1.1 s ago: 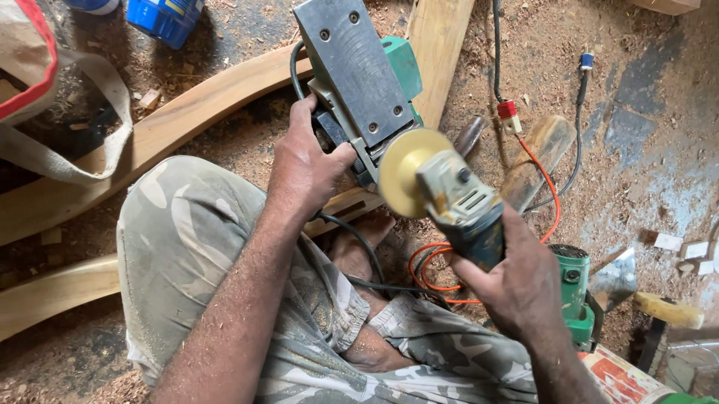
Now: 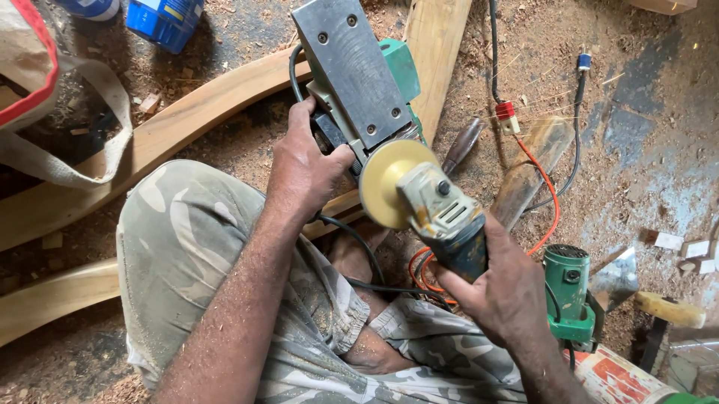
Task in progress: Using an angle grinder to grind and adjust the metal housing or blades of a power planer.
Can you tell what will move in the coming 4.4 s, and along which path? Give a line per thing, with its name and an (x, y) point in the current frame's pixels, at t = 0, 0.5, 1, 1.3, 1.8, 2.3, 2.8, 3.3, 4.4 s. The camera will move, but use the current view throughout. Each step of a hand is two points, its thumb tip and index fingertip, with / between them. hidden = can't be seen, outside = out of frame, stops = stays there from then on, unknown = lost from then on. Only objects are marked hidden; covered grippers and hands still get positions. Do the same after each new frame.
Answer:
angle grinder with yellow disc: (445, 222) (482, 194) (472, 202) (494, 192) (461, 215) (472, 205) (481, 201) (449, 219) (485, 200)
right hand: (439, 270)/(480, 203) (465, 239)/(511, 200) (453, 248)/(498, 199) (468, 237)/(518, 200) (448, 264)/(491, 205) (455, 253)/(502, 202) (460, 244)/(508, 200) (442, 271)/(487, 204) (463, 245)/(513, 203)

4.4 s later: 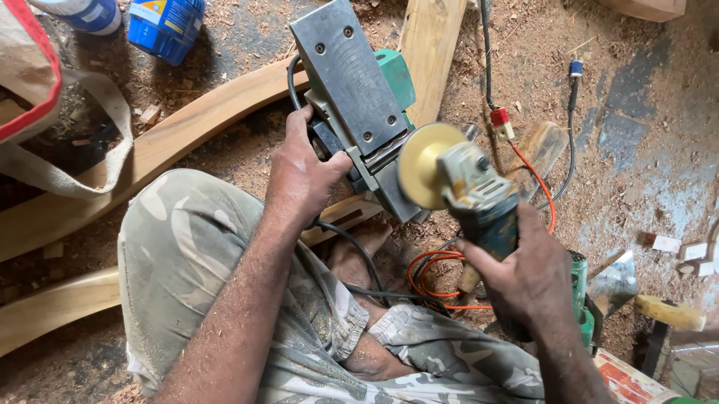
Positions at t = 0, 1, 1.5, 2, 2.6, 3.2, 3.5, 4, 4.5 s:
angle grinder with yellow disc: (481, 202) (487, 195) (470, 212) (444, 225) (478, 204) (496, 199) (442, 229) (536, 205) (569, 277)
green power planer with metal sole: (356, 110) (358, 110) (359, 114) (358, 110) (360, 110) (362, 113) (359, 111) (365, 110) (370, 135)
left hand: (348, 155)/(310, 110) (347, 156)/(311, 110) (350, 157)/(312, 110) (350, 157)/(312, 107) (348, 158)/(313, 107) (350, 157)/(312, 109) (350, 154)/(312, 108) (347, 155)/(310, 104) outside/(500, 345)
right hand: (460, 248)/(509, 205) (465, 244)/(511, 199) (454, 256)/(498, 204) (442, 277)/(481, 210) (462, 252)/(511, 209) (469, 242)/(520, 213) (442, 280)/(482, 213) (504, 226)/(541, 208) (580, 290)/(543, 273)

